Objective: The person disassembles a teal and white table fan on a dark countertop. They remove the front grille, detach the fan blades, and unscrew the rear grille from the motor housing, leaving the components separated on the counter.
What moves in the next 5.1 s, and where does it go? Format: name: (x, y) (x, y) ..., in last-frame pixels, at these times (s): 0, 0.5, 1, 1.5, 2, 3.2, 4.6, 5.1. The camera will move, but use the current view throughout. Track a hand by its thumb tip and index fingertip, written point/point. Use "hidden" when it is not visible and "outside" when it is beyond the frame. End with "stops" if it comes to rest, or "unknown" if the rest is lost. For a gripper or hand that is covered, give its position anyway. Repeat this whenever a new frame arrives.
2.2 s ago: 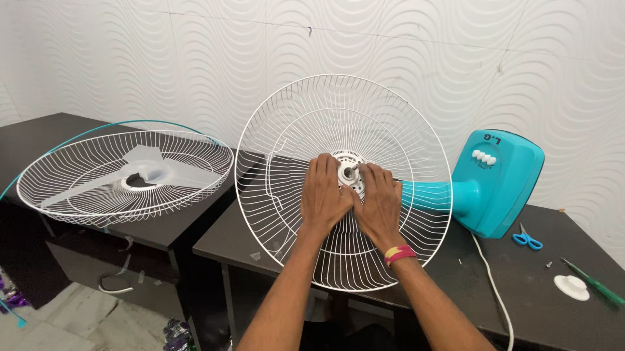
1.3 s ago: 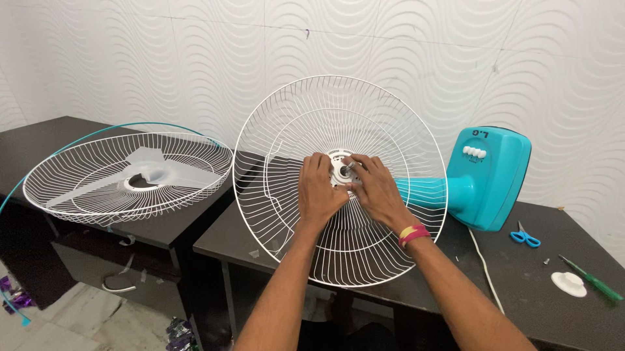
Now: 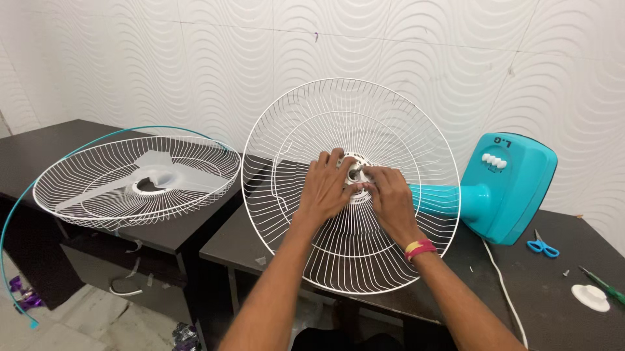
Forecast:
left hand: (363, 185)/(350, 161) (364, 185)/(350, 160) (362, 188)/(345, 166) (347, 188)/(342, 165) (351, 191)/(339, 173) (350, 194)/(349, 164) (347, 188)/(339, 167) (351, 192)/(349, 166)
right hand: (366, 183)/(365, 169) (365, 179)/(363, 170) (368, 174)/(367, 170) (344, 195)/(369, 178) (350, 192)/(367, 174) (363, 181)/(360, 166) stops

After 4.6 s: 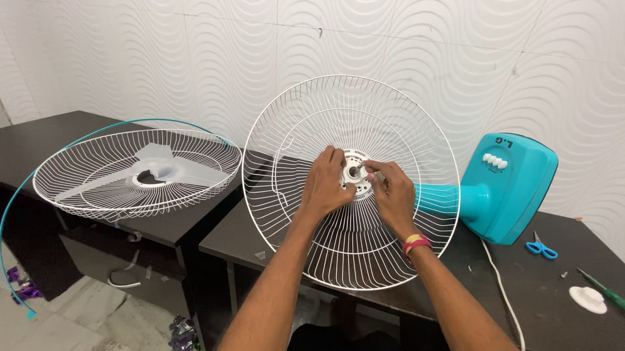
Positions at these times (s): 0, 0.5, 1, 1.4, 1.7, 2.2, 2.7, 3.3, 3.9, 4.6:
left hand: (349, 185)/(342, 164) (353, 189)/(352, 164) (362, 191)/(343, 167) (360, 192)/(350, 164) (362, 189)/(339, 173) (350, 183)/(344, 158) (353, 190)/(342, 159) (365, 184)/(337, 171) (356, 171)/(352, 166) (368, 162)/(359, 162)
right hand: (369, 175)/(366, 163) (367, 178)/(366, 167) (369, 178)/(367, 164) (368, 177)/(371, 170) (371, 178)/(375, 177) (368, 173)/(372, 171) (369, 172)/(372, 171) (367, 173)/(371, 173) (368, 175)/(374, 175) (373, 183)/(377, 173)

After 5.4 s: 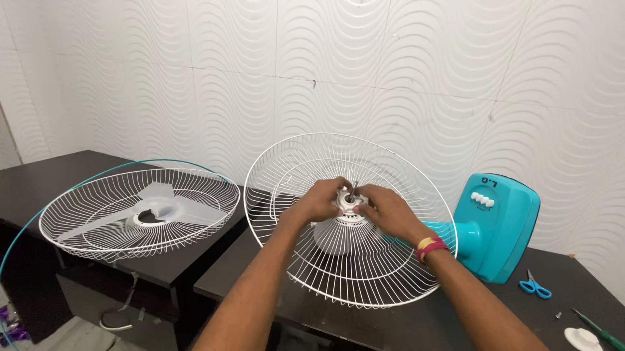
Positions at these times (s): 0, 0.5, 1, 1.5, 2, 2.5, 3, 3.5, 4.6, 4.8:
left hand: (341, 212)/(348, 188) (337, 204)/(340, 193) (337, 206)/(337, 198) (339, 207)/(342, 185) (339, 211)/(342, 188) (335, 210)/(339, 204) (337, 213)/(338, 193) (337, 211)/(343, 190) (338, 204)/(346, 181) (336, 207)/(342, 189)
right hand: (356, 209)/(356, 191) (364, 207)/(365, 196) (364, 205)/(366, 195) (363, 204)/(366, 195) (362, 204)/(367, 197) (362, 199)/(370, 198) (354, 212)/(370, 200) (367, 199)/(368, 194) (359, 207)/(369, 196) (368, 197)/(372, 193)

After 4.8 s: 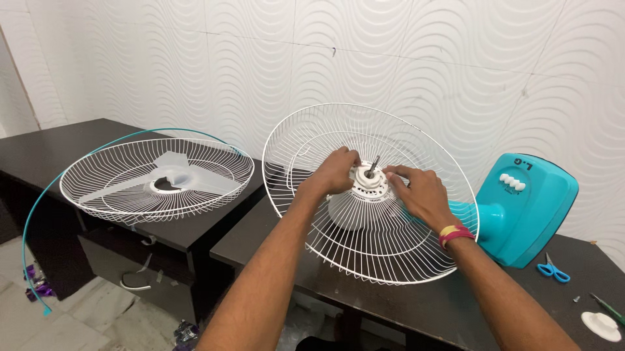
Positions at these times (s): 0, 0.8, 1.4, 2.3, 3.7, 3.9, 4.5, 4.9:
right hand: (385, 175)/(389, 172) (380, 177)/(386, 174) (374, 181)/(387, 176) (371, 187)/(386, 172) (377, 180)/(384, 170) (368, 187)/(385, 175) (371, 182)/(386, 175) (392, 169)/(386, 171)

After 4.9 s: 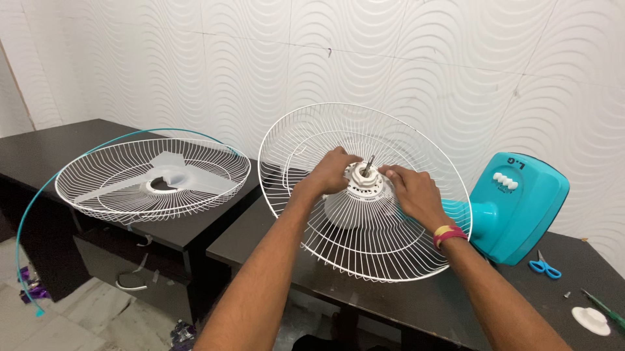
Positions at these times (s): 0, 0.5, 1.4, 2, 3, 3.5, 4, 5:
white plastic grille lock nut: (365, 175) (365, 175) (365, 174) (369, 169) (217, 139) (184, 180) stops
left hand: (348, 183)/(360, 159) (354, 185)/(362, 160) (357, 191)/(365, 161) (368, 187)/(366, 156) (227, 148)/(202, 136) (184, 188)/(182, 187) (258, 135)/(255, 132) (370, 200)/(361, 173)
right hand: (388, 169)/(382, 170) (382, 172)/(383, 173) (367, 189)/(382, 175) (375, 193)/(382, 171) (376, 190)/(382, 170) (376, 187)/(383, 174) (371, 190)/(378, 171) (373, 202)/(384, 174)

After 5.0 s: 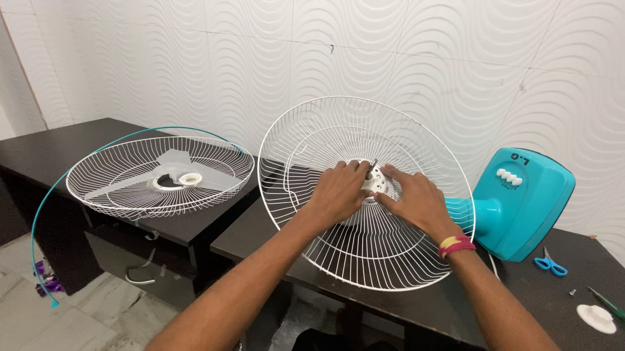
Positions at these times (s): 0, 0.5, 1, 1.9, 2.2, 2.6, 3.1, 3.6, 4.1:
white wire rear fan grille: (366, 189) (363, 198) (361, 198) (358, 187) (353, 192) (346, 210) (350, 208) (351, 210) (356, 206)
left hand: (372, 196)/(363, 169) (371, 203)/(373, 175) (365, 196)/(373, 177) (363, 197)/(368, 179) (361, 194)/(361, 193) (346, 208)/(344, 205) (353, 200)/(349, 197) (346, 212)/(348, 206) (345, 212)/(344, 210)
right hand: (375, 198)/(386, 170) (378, 213)/(386, 176) (378, 214)/(392, 183) (455, 220)/(431, 220) (453, 220)/(428, 221) (447, 222)/(422, 229) (447, 223)/(424, 228) stops

